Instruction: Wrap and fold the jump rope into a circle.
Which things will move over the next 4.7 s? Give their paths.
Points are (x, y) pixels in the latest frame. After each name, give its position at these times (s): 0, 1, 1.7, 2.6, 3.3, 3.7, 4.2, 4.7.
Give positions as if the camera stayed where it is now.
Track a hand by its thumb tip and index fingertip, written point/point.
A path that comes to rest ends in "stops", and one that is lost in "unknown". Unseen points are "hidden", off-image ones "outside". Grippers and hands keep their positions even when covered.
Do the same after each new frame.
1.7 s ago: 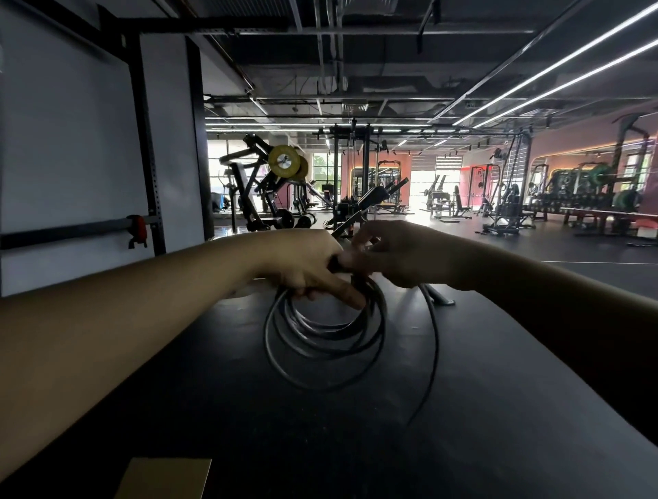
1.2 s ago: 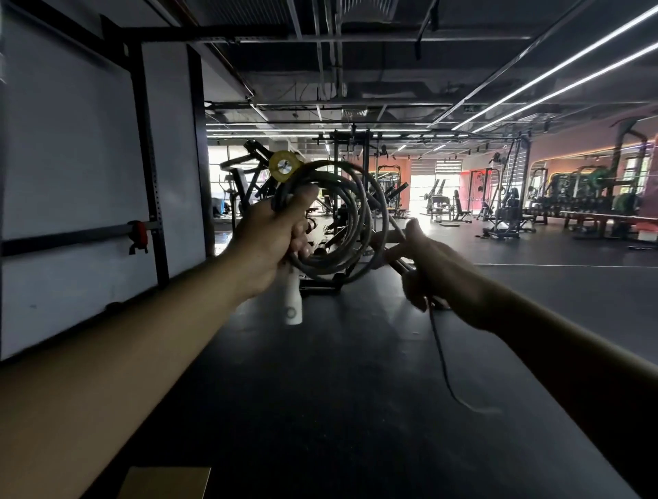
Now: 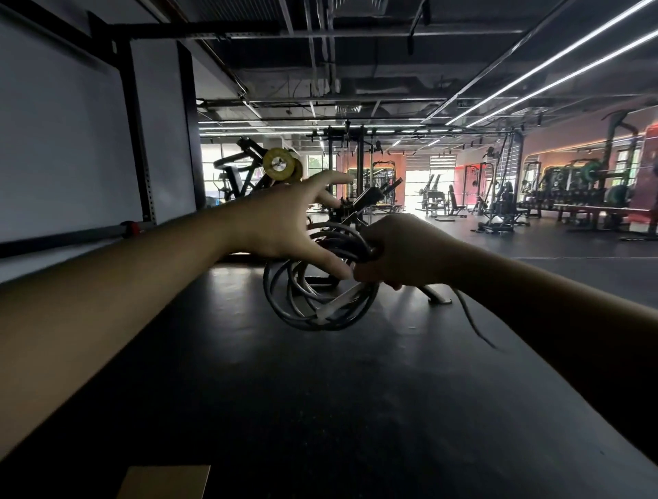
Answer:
gray jump rope with white handles: (322, 280) (321, 320) (317, 223) (331, 294) (331, 265) (332, 197) (323, 198) (270, 278)
left hand: (350, 280)/(362, 188) (375, 309)/(367, 290) (303, 168)/(302, 191) (336, 291)/(351, 227) (344, 226)/(325, 240) (314, 171)/(311, 193) (310, 211)/(317, 229) (301, 269)/(310, 234)
right hand: (351, 268)/(355, 265) (372, 189)/(380, 217) (354, 196)/(339, 218) (323, 260)/(327, 260) (382, 200)/(372, 238) (360, 201)/(338, 231) (340, 229)/(332, 249) (314, 272)/(320, 280)

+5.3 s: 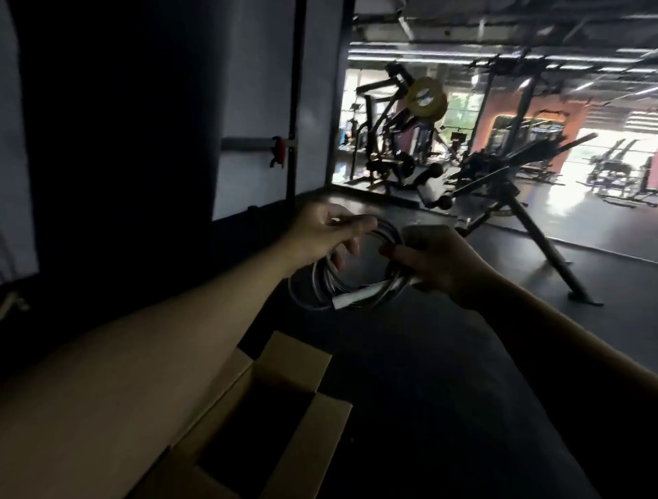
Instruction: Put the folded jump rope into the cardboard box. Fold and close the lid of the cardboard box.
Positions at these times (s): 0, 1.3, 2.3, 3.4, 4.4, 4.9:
gray jump rope with white handles: (352, 268) (250, 428) (252, 428) (252, 428) hidden hidden
left hand: (370, 224)/(361, 232) (232, 409)/(234, 416) (241, 396)/(231, 402) (179, 457)/(126, 497) (246, 430)/(221, 416) (231, 402)/(207, 383)
right hand: (383, 248)/(394, 258) (256, 416)/(257, 413) (243, 402)/(246, 391) (278, 364)/(287, 335) (247, 430)/(255, 398) (255, 419)/(260, 388)

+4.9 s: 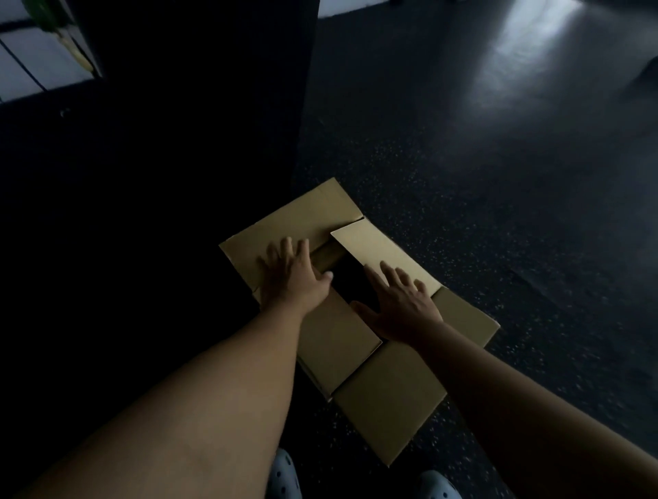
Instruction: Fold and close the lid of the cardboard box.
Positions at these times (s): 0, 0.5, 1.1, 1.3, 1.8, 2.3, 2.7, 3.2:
left hand: (326, 267)/(299, 231) (311, 234)/(284, 199) (301, 232)/(284, 206) (329, 263)/(313, 213) (314, 277)/(330, 213) (356, 275)/(365, 266) (332, 276)/(362, 257) (326, 291)/(355, 270)
right hand: (355, 303)/(369, 261) (398, 385)/(413, 337) (395, 384)/(433, 329) (367, 351)/(428, 295) (335, 315)/(372, 293) (338, 297)/(358, 264) (342, 304)/(363, 258) (341, 309)/(356, 272)

